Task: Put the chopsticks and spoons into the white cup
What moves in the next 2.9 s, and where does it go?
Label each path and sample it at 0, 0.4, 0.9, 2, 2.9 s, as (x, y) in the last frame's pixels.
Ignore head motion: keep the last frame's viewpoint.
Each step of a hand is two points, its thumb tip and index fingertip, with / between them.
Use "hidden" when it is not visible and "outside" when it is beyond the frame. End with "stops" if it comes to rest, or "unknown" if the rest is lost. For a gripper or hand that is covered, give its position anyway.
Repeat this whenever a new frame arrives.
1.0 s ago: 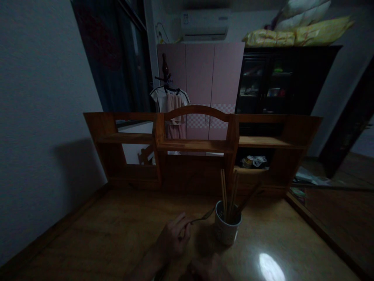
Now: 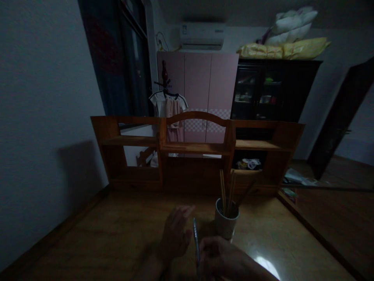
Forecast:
metal spoon: (197, 244) (241, 176) (209, 218) (229, 194) hidden
left hand: (189, 229)/(192, 212) (185, 210)/(186, 198) (183, 216)/(188, 214) (188, 222)/(195, 222) (191, 221)/(195, 225)
right hand: (201, 269)/(201, 257) (239, 179)/(239, 179) (208, 219)/(208, 223) (239, 178)/(236, 175) (222, 193)/(217, 194)

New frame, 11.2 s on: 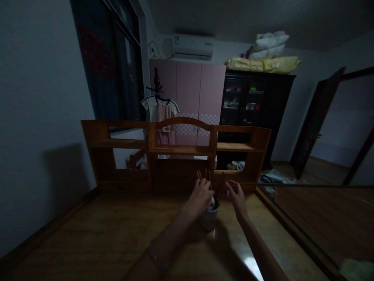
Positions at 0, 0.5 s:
right hand: (227, 184)/(227, 182) (233, 192)/(232, 192)

